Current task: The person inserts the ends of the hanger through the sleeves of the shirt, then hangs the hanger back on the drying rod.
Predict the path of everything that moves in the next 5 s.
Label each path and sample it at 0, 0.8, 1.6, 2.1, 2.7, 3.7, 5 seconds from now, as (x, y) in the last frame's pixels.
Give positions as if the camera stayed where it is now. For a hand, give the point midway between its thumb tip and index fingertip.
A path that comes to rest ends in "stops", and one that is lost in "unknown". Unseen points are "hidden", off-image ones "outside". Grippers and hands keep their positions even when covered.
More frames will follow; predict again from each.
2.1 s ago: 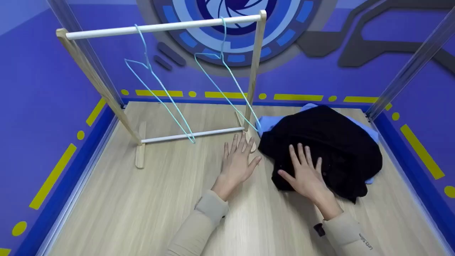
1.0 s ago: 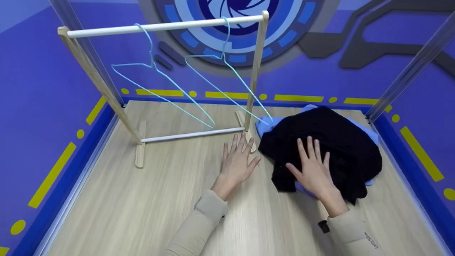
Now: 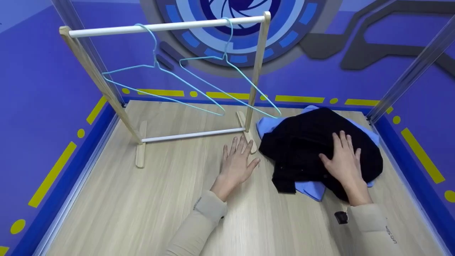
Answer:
black shirt: (321, 148) (321, 148) (320, 153) (319, 153) (318, 153) (313, 154) (301, 154)
right hand: (329, 146) (332, 153) (329, 158) (331, 154) (322, 154) (318, 158) (290, 171)

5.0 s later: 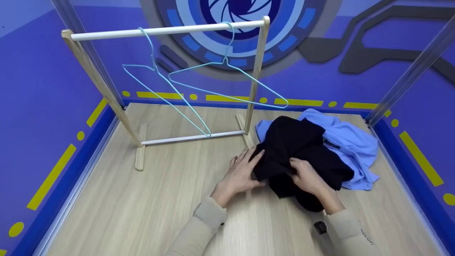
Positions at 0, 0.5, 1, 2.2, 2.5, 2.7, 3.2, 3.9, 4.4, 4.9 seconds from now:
black shirt: (300, 156) (299, 159) (299, 161) (287, 166) (286, 167) (286, 166) (285, 168) (275, 172) (270, 176) (268, 176)
left hand: (266, 169) (266, 173) (261, 169) (252, 167) (252, 167) (252, 166) (251, 163) (249, 166) (251, 169) (249, 164)
right hand: (289, 173) (282, 173) (292, 161) (287, 167) (289, 161) (290, 159) (288, 163) (275, 178) (272, 184) (274, 171)

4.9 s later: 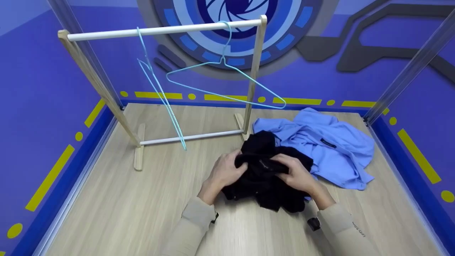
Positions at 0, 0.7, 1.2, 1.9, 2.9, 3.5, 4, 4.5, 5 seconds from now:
black shirt: (267, 175) (264, 173) (260, 172) (252, 172) stops
left hand: (248, 163) (247, 162) (245, 163) (232, 159) (228, 160) (228, 162) (229, 164) (234, 160) (227, 163)
right hand: (273, 170) (281, 162) (274, 165) (265, 164) (275, 172) (273, 175) (271, 177) (280, 166) (284, 162)

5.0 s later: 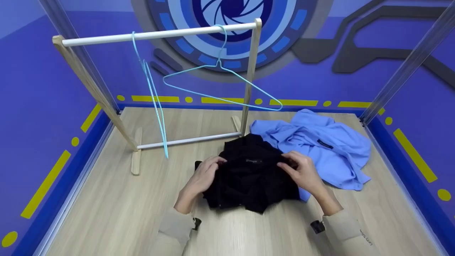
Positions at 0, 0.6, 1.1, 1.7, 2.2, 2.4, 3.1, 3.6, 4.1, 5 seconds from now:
black shirt: (250, 175) (251, 175) (252, 174) (252, 173) (253, 170) (255, 170) (256, 166) stops
left hand: (225, 166) (224, 173) (224, 168) (223, 162) (225, 154) (226, 152) (229, 146) (231, 143) (231, 145) (235, 147)
right hand: (281, 164) (282, 163) (282, 162) (282, 161) (285, 154) (286, 153) (288, 149) (293, 142) (293, 142) (293, 146)

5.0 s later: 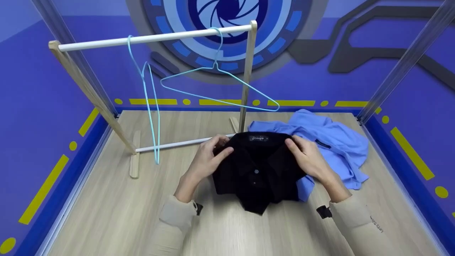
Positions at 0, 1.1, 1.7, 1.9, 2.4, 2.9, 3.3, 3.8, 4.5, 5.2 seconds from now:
left hand: (234, 148) (233, 150) (228, 147) (227, 144) (226, 143) (229, 150) (228, 151) (227, 149) (201, 131) (156, 119)

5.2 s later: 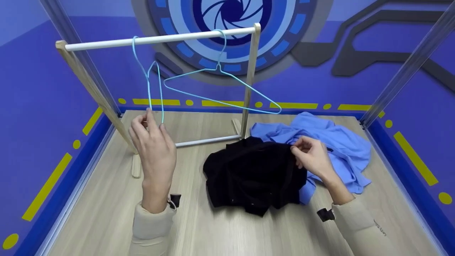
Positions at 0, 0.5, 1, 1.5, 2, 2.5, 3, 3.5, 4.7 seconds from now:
left hand: (159, 119) (154, 118) (155, 116) (156, 117) (157, 119) (154, 117) (154, 119) (153, 122) (151, 135)

